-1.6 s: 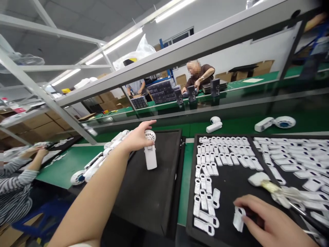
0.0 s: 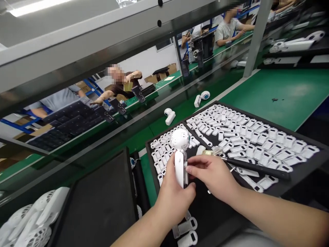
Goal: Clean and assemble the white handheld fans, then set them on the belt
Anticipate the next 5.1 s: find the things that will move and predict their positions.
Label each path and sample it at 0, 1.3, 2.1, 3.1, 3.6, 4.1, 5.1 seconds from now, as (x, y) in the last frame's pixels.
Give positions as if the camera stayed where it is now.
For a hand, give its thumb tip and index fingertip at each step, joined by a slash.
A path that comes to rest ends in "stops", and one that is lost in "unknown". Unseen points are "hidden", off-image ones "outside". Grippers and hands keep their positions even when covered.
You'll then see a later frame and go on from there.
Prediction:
white handheld fan: (180, 155) (164, 152) (165, 155) (164, 155) (167, 155) (168, 157) (153, 145)
cloth-wrapped hammer with black handle: (239, 163) (246, 169) (215, 157) (225, 179) (194, 171) (217, 158) (235, 169)
small white cover plate: (187, 172) (168, 160) (168, 168) (167, 166) (166, 168) (166, 171) (157, 154)
left hand: (193, 184)/(177, 153) (178, 176)/(171, 155) (171, 173)/(170, 159) (155, 158)/(168, 157) (154, 160)/(171, 159) (169, 170)/(169, 160) (153, 146)/(157, 147)
right hand: (185, 168)/(185, 165) (208, 176)/(204, 182) (219, 160)/(223, 164) (204, 180)/(209, 188) (200, 177)/(203, 185) (221, 161)/(227, 165) (205, 179)/(196, 167)

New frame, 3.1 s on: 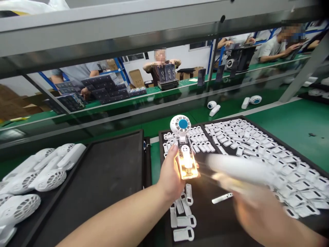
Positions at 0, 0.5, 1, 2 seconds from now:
white handheld fan: (184, 146) (186, 147) (186, 150) (168, 135)
cloth-wrapped hammer with black handle: (247, 189) (211, 171) (232, 168) (254, 184)
small white cover plate: (187, 156) (186, 158) (185, 161) (171, 144)
left hand: (179, 144)/(188, 148) (177, 146)/(191, 152) (191, 160)/(188, 152) (170, 136)/(173, 137)
right hand: (220, 183)/(221, 192) (217, 179)/(215, 187) (235, 172)/(240, 179) (215, 183)/(208, 170)

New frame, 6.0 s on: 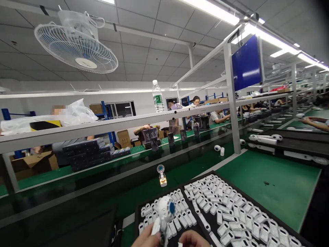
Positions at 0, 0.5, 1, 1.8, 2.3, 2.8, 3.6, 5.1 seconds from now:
white handheld fan: hidden hidden (177, 231) (158, 214) (159, 213) (161, 216) (159, 220) (140, 198)
cloth-wrapped hammer with black handle: hidden hidden hidden (192, 235) (170, 240) (178, 242) hidden outside
small white cover plate: hidden hidden hidden (161, 225) (163, 227) (166, 231) (164, 233) hidden

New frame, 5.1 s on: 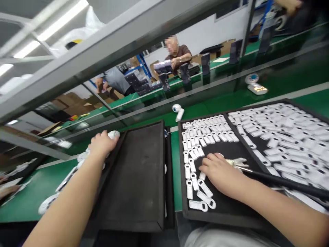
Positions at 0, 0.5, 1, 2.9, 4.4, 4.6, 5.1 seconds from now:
white handheld fan: (109, 140) (103, 149) (125, 131) (196, 124) (220, 162) (221, 155) (221, 153)
cloth-wrapped hammer with black handle: (267, 178) (267, 178) hidden hidden (246, 153) stops
metal tweezers: (239, 185) (239, 185) (239, 185) (239, 185) (233, 141) (239, 151) (230, 167)
small white cover plate: (203, 176) (204, 173) (210, 165) (199, 135) (218, 170) (221, 164) hidden
left hand: (122, 137)/(113, 131) (116, 149)/(110, 147) (136, 134)/(136, 131) (201, 141)/(201, 129) (230, 179)/(221, 170) (229, 174)/(225, 166) (222, 170)/(222, 169)
right hand: (211, 171)/(203, 173) (210, 172)/(201, 168) (214, 162)/(208, 155) unknown

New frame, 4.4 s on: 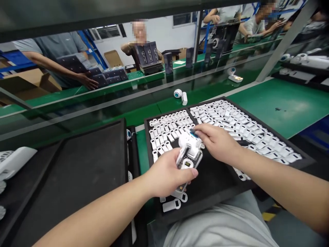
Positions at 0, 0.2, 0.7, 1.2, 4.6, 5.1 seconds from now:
white handheld fan: (188, 156) (188, 149) (187, 147) (186, 151) hidden (177, 129)
cloth-wrapped hammer with black handle: (241, 143) (241, 143) (241, 143) (241, 143) hidden (215, 144)
metal tweezers: (197, 134) (202, 142) (197, 159) (193, 163) hidden (206, 166)
small white cover plate: (187, 167) (189, 159) hidden hidden hidden (177, 135)
left hand: (199, 172)/(189, 165) (197, 167)/(192, 159) (190, 165)/(190, 164) (189, 168)/(188, 169) unknown
right hand: (200, 131)/(194, 131) (209, 142)/(204, 146) (214, 161)/(213, 166) (209, 168)/(208, 172) unknown

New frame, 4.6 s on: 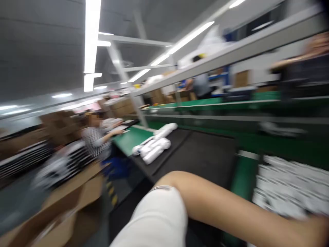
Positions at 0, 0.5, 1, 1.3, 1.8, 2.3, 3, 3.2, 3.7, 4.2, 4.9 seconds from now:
white handheld fan: hidden outside outside outside outside outside (283, 134) (267, 130) stops
white handheld fan: hidden (187, 138) (187, 138) (187, 138) (187, 138) (187, 138) (187, 138) (187, 138) (172, 141) (221, 143) outside
small white cover plate: hidden outside outside outside outside (324, 178) hidden hidden hidden hidden hidden

